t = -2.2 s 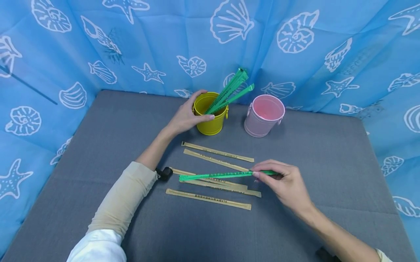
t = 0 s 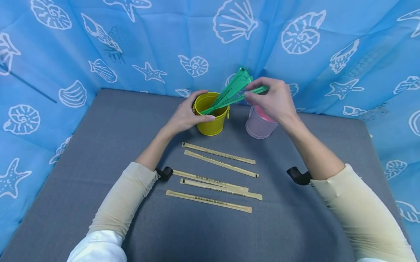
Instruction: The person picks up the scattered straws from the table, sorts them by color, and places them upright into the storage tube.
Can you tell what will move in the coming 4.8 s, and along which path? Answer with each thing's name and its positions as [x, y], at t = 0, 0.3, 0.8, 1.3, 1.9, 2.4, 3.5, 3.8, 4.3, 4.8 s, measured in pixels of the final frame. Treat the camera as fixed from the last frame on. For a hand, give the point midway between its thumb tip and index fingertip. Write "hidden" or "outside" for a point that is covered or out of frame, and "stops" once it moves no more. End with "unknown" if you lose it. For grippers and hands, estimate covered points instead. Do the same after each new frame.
green wrapped straw: [234, 100] [232, 96] [226, 96] [228, 96] [232, 99] stops
tan paper-wrapped straw: [219, 153] [219, 153] [219, 153] [219, 153] [219, 153] [219, 153] [219, 153] [219, 153] [220, 151] [221, 140]
left hand: [215, 104] [215, 104] [215, 103] [213, 102] [200, 110] [195, 124] [206, 148] [206, 149] [205, 147] [203, 138]
right hand: [250, 92] [247, 84] [237, 82] [241, 77] [258, 85] [277, 94] [278, 106] stops

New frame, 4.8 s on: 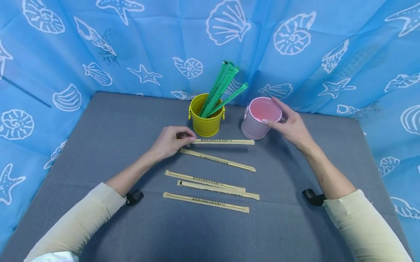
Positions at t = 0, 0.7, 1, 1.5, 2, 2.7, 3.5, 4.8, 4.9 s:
tan paper-wrapped straw: [217, 141] [221, 117] [228, 113] [241, 109] [247, 110] stops
left hand: [199, 139] [205, 114] [215, 108] [230, 103] [242, 103] [238, 100] [211, 133] [208, 159] [209, 159]

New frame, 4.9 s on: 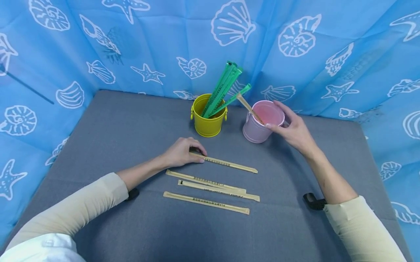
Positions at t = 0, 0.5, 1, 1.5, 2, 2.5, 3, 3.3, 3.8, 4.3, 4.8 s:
tan paper-wrapped straw: [220, 162] [223, 161] [228, 157] [228, 132] [230, 110] [241, 109] [251, 108] stops
left hand: [210, 159] [210, 158] [213, 152] [209, 131] [214, 109] [232, 104] [245, 100] [250, 100] [241, 100] [226, 116] [211, 135]

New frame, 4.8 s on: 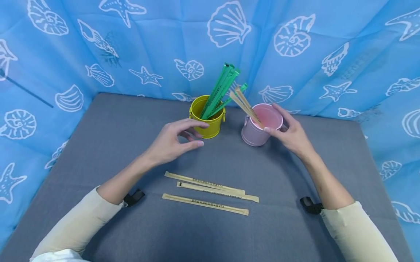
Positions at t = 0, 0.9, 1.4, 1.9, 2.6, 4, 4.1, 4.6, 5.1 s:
tan paper-wrapped straw: [205, 183] [205, 183] [207, 184] [210, 177] [213, 154] [235, 112] [239, 114] [247, 110] [249, 111]
left hand: [209, 136] [194, 176] [194, 180] [195, 173] [198, 147] [225, 106] [229, 107] [239, 104] [246, 104]

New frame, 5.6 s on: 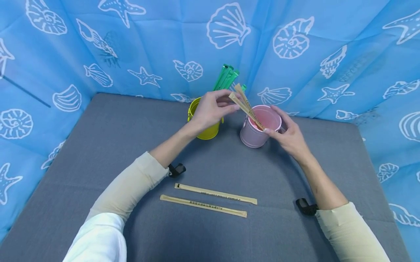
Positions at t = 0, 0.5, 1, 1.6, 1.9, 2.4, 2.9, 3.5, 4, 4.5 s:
tan paper-wrapped straw: [216, 193] [216, 193] [216, 193] [216, 193] [216, 193] [216, 194] [217, 193] [223, 190] [219, 164] [220, 145]
left hand: [243, 102] [222, 105] [211, 130] [204, 163] [204, 176] [204, 190] [204, 191] [205, 183] [204, 163] [203, 140]

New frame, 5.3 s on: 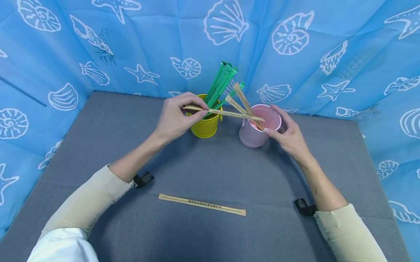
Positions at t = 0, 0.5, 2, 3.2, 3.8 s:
tan paper-wrapped straw: [224, 113] [236, 114] [246, 106] stops
left hand: [211, 111] [228, 107] [236, 109] [210, 150] [197, 178]

